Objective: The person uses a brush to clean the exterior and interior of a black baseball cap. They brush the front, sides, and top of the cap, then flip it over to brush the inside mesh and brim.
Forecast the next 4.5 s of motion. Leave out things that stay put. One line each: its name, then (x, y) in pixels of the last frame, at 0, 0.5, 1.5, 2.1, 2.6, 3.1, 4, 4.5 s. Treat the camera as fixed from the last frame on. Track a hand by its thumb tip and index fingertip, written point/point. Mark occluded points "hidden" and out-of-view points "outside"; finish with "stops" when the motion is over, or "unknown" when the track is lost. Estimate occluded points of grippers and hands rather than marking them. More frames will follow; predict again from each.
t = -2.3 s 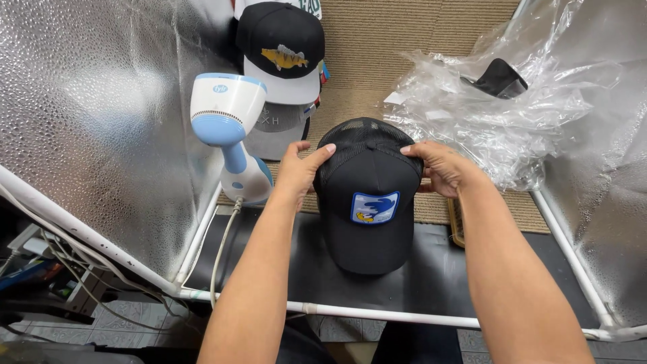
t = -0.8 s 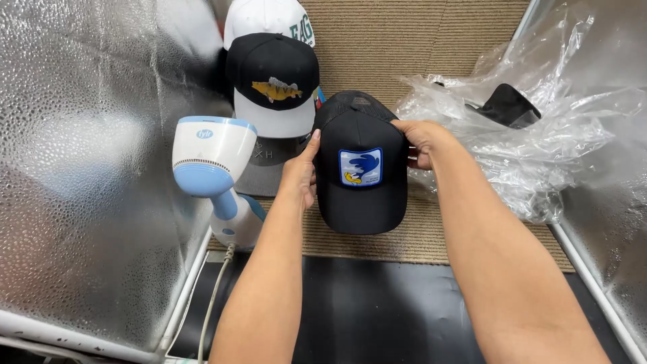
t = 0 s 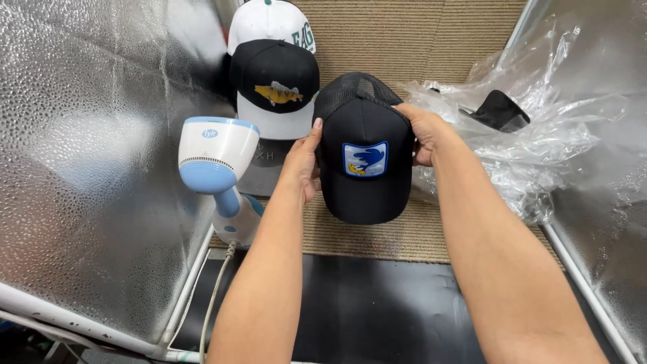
black trucker cap with blue underbrim: (364, 150) (345, 215) (355, 263) (339, 266) (351, 268) (358, 271) (372, 276) (369, 279)
white curved cardboard insert: hidden hidden (341, 277) (329, 253) (454, 172) (393, 104) (396, 140) (398, 162)
left hand: (320, 118)/(311, 139) (307, 191)/(327, 211) (337, 307)/(340, 301) (317, 303)/(329, 298) (324, 312)/(335, 305) unknown
right hand: (388, 112)/(397, 121) (419, 193)/(414, 156) (351, 261)/(361, 235) (359, 244)/(367, 243) (476, 120)/(479, 105) (407, 108)/(402, 99) (393, 136)/(397, 127) (413, 144)/(429, 123)

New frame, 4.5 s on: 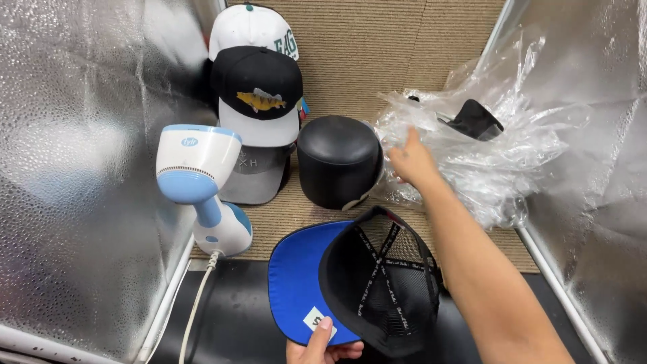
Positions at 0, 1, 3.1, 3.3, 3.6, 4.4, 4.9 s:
black trucker cap with blue underbrim: (354, 283) (348, 274) hidden (347, 268) (350, 267) (376, 264) (363, 278)
wooden bristle brush: (454, 255) (454, 255) (454, 255) (454, 255) (451, 246) (334, 271) (353, 238)
black plastic cap stand with metal rod: (474, 120) (481, 102) (477, 88) (468, 108) stops
right hand: (394, 149)/(409, 127) (455, 166)/(486, 113) (466, 114)/(483, 104) (493, 108)/(500, 90) (438, 271)/(468, 238) (336, 314)/(338, 265) (363, 268)/(360, 217)

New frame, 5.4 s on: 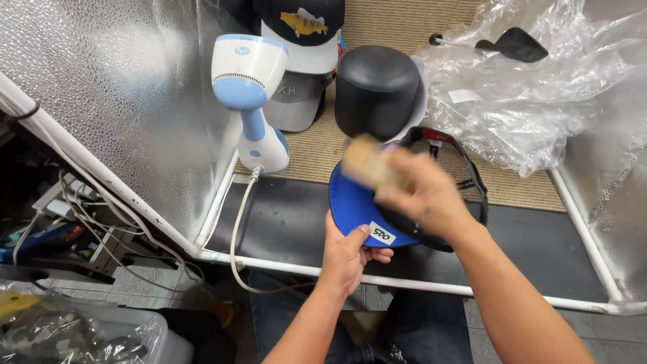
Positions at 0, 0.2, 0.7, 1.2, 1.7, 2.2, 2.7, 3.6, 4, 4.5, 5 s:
black trucker cap with blue underbrim: (389, 207) (395, 198) (414, 177) (393, 204) (395, 201) (420, 174) (398, 196) (394, 192) (397, 199) (398, 197) (422, 169)
wooden bristle brush: (374, 167) (399, 142) (360, 208) (383, 153) (379, 161) (365, 198) (400, 142) (386, 143) (382, 146) (382, 148) (360, 198)
left hand: (365, 227)/(346, 204) (364, 227)/(345, 204) (368, 231)/(352, 209) (368, 231)/(349, 205) (367, 229)/(347, 204) (369, 231)/(348, 206) (370, 230)/(350, 206) (369, 228)/(349, 208) (371, 228)/(354, 209) (371, 227)/(352, 206) (372, 226)/(358, 209)
right hand: (377, 195)/(388, 157) (393, 168)/(413, 130) (370, 230)/(360, 191) (378, 181)/(397, 144) (380, 184)/(392, 149) (372, 218)/(371, 182) (394, 165)/(419, 130) (384, 167)/(403, 130) (380, 173)/(397, 135) (382, 173)/(396, 140) (372, 215)/(362, 179)

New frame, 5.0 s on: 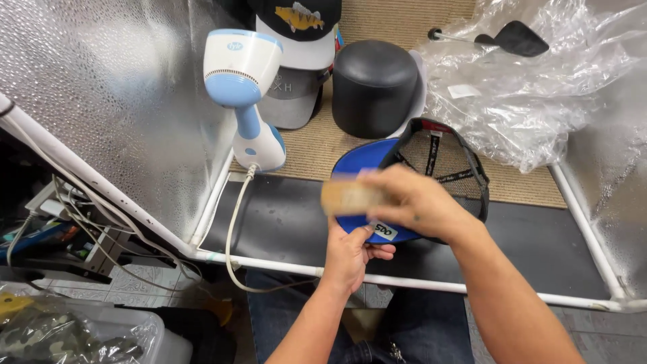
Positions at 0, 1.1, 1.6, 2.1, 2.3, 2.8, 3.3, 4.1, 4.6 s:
black trucker cap with blue underbrim: (420, 167) (394, 191) (416, 167) (401, 188) (393, 197) (410, 173) (400, 197) (390, 192) (391, 204)
wooden bristle brush: (356, 197) (396, 140) (362, 191) (365, 173) (379, 155) (354, 203) (360, 166) (392, 132) (368, 157)
right hand: (368, 214)/(358, 178) (390, 165)/(413, 129) (371, 214)/(368, 173) (367, 200)/(376, 156) (379, 182)/(390, 141) (365, 223)/(357, 186) (366, 190)/(373, 153) (388, 158)/(413, 121) (371, 185)/(381, 151)

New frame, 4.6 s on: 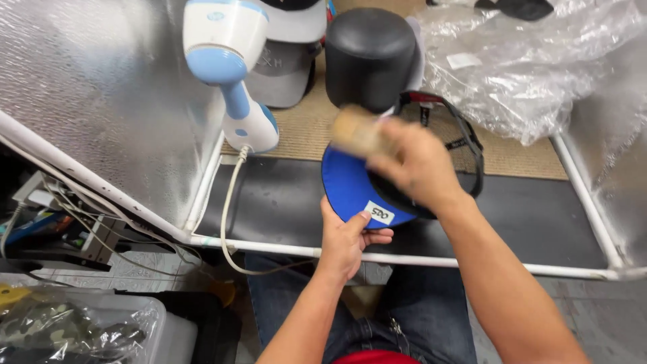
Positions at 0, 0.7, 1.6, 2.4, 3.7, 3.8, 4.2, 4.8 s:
black trucker cap with blue underbrim: (389, 182) (348, 151) (361, 152) (358, 148) (361, 151) (364, 152) (358, 152) (358, 150)
wooden bristle brush: (364, 134) (416, 151) (400, 188) (398, 203) (395, 203) (431, 169) (424, 184) (405, 199)
left hand: (366, 215)/(343, 191) (356, 195)/(345, 191) (350, 193)/(344, 179) (347, 196)/(337, 177) (347, 197)/(340, 180) (352, 197)/(346, 180) (347, 197)/(341, 178) (348, 197)/(339, 178)
right hand: (368, 163)/(377, 127) (411, 175)/(436, 138) (398, 216)/(410, 193) (395, 231)/(411, 193) (396, 227)/(402, 186) (422, 193)/(450, 161) (411, 208)/(441, 173) (396, 226)/(418, 193)

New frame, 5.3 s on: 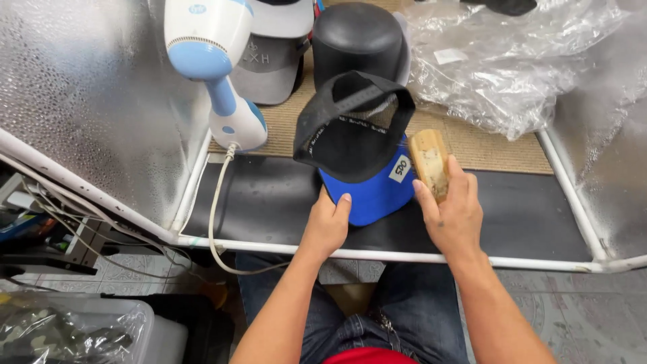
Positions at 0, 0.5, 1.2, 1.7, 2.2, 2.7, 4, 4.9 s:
black trucker cap with blue underbrim: (356, 149) (381, 140) (370, 141) (367, 151) (372, 142) (376, 154) (383, 151) (385, 163)
wooden bristle brush: (430, 164) (376, 167) (354, 174) (380, 153) (350, 171) (404, 154) (365, 175) (391, 154)
left hand: (344, 195)/(338, 173) (352, 196)/(346, 180) (349, 197)/(342, 182) (346, 195)/(338, 179) (346, 197)/(340, 180) (350, 193)/(340, 182) (349, 199)/(344, 192) (351, 195)/(346, 186)
right hand: (418, 186)/(452, 159) (376, 186)/(388, 148) (356, 169)/(352, 158) (380, 163)/(382, 155) (357, 164)/(351, 154) (403, 174)/(407, 155) (372, 196)/(365, 176) (364, 198)/(363, 181)

